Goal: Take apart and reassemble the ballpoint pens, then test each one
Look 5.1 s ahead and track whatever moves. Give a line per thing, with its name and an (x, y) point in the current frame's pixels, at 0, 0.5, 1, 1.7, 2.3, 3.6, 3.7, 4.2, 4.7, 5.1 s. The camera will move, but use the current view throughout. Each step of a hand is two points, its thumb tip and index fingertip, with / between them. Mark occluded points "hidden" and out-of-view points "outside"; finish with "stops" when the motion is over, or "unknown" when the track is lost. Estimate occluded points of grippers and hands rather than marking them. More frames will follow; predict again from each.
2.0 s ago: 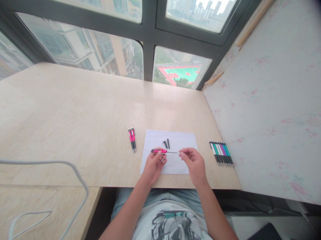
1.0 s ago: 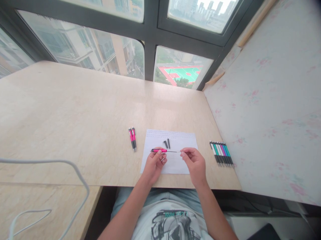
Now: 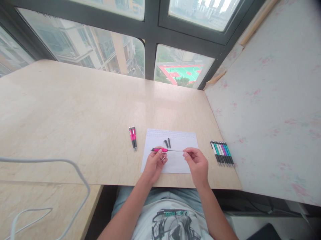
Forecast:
pink ballpoint pen: (161, 150) (162, 150) (161, 150) (162, 150) (162, 150) (162, 150) (162, 150) (163, 150) (166, 151) (167, 153)
black inner pen tube: (170, 143) (170, 143) (170, 143) (179, 145) (184, 153) (183, 152) (183, 153) (176, 153) (175, 153) (176, 155)
small pen spring: (181, 151) (172, 152) (172, 151) (172, 151) (173, 151) (172, 152) (172, 152) hidden hidden hidden
left hand: (162, 150)/(162, 149) (163, 151)/(163, 149) (163, 150)/(162, 149) (163, 151)/(163, 149) (163, 151)/(163, 149) (163, 150)/(163, 149) (163, 150)/(163, 149) (164, 151)/(165, 150) (166, 152)/(167, 151) (168, 154)/(168, 153)
right hand: (185, 153)/(186, 152) (176, 154)/(176, 153) (173, 147)/(172, 145) (183, 147)/(183, 147) (190, 154)/(189, 153) (190, 155)/(189, 154) (190, 155)/(188, 154) (183, 155)/(181, 154) (182, 155)/(180, 154) (183, 153)/(183, 162)

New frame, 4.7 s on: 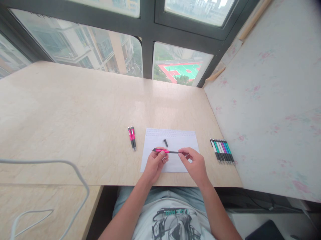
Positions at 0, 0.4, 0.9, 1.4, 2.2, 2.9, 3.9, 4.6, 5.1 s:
right hand: (181, 154)/(179, 153) (182, 152)/(182, 161) (181, 152)/(179, 161) (180, 155)/(179, 155) (180, 154)/(179, 157) (180, 154)/(182, 165) (178, 146)/(177, 152) (186, 146)/(177, 152) (168, 145)/(169, 145)

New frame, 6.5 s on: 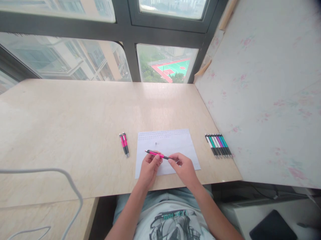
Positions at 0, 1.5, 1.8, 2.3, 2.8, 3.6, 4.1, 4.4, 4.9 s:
silver pen tip: (156, 144) (179, 159) (177, 159) (177, 158) (178, 160) (178, 162) (178, 160) (177, 163) (173, 165)
right hand: (170, 160)/(169, 160) (180, 159)/(180, 159) (179, 159)/(178, 159) (178, 160)/(176, 161) (181, 158)/(177, 155) (181, 158)/(178, 166) (180, 158)/(177, 166) (178, 159)/(177, 170) (174, 162)/(171, 165)

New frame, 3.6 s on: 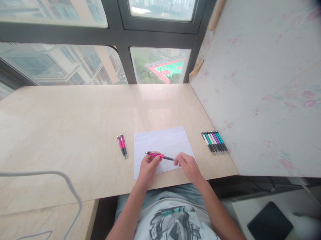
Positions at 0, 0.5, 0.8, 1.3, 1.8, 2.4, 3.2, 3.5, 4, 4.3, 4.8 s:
pink ballpoint pen: (160, 156) (161, 156) (160, 156) (160, 156) (160, 155) (160, 159) (176, 153) (177, 152) (177, 153) (179, 150) (179, 150)
black rubber pen grip: (169, 159) (169, 158) (168, 159) (166, 160) (166, 162) (159, 168) (172, 159) (174, 159) (174, 160) (175, 157) (175, 157)
silver pen tip: (175, 160) (175, 158) (174, 161) (171, 164) (166, 169) (159, 176) (168, 165) (172, 165) (171, 166) (172, 163) (172, 162)
right hand: (178, 156)/(175, 164) (176, 157)/(175, 165) (175, 157)/(174, 168) (172, 161)/(169, 164) (166, 163)/(163, 161) (163, 157)/(162, 151) (179, 148)/(182, 140) (179, 148)/(182, 139) (179, 148)/(182, 139) (181, 147)/(186, 137) (182, 147)/(186, 137)

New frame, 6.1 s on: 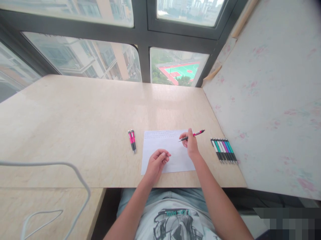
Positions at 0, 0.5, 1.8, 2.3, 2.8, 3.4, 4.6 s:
pink ballpoint pen: (192, 135) (187, 135) (186, 136) (189, 135) (192, 135) (189, 151) (186, 153)
black rubber pen grip: (185, 139) (181, 136) (180, 136) (182, 135) (187, 139) (188, 159) (183, 159)
silver pen tip: (180, 141) (177, 136) (176, 137) (179, 135) (184, 142) (188, 166) (181, 164)
right hand: (189, 129)/(181, 138) (180, 132)/(180, 139) (179, 132)/(182, 139) (183, 131)/(181, 138) (191, 128)/(189, 126) (189, 144)/(183, 142) (186, 148)/(190, 139)

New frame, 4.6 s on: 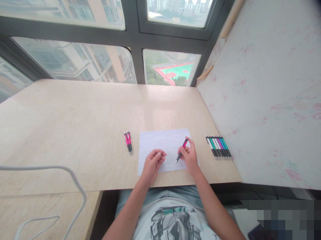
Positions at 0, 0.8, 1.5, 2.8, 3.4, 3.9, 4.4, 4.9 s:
pink ballpoint pen: (182, 151) (182, 146) (202, 149) (210, 149) stops
black rubber pen grip: (179, 157) (178, 152) hidden hidden (212, 153) stops
silver pen tip: (176, 163) (174, 157) hidden hidden (215, 159) stops
pink ballpoint pen: (130, 143) (130, 143) (130, 143) (130, 143) (130, 143) (130, 143) (131, 142) (153, 152)
left hand: (162, 153)/(163, 153) (162, 153)/(163, 153) (162, 153)/(163, 153) (162, 153)/(163, 153) (161, 153)/(162, 152) (128, 144)/(128, 144) (133, 143)/(130, 146) (157, 154)/(156, 152)
right hand: (181, 147)/(186, 138) (183, 147)/(188, 135) (201, 149)/(201, 150) (209, 146)/(210, 149) (189, 150)/(187, 151) (179, 156)/(176, 157) (182, 153)/(180, 155) (183, 152)/(180, 152)

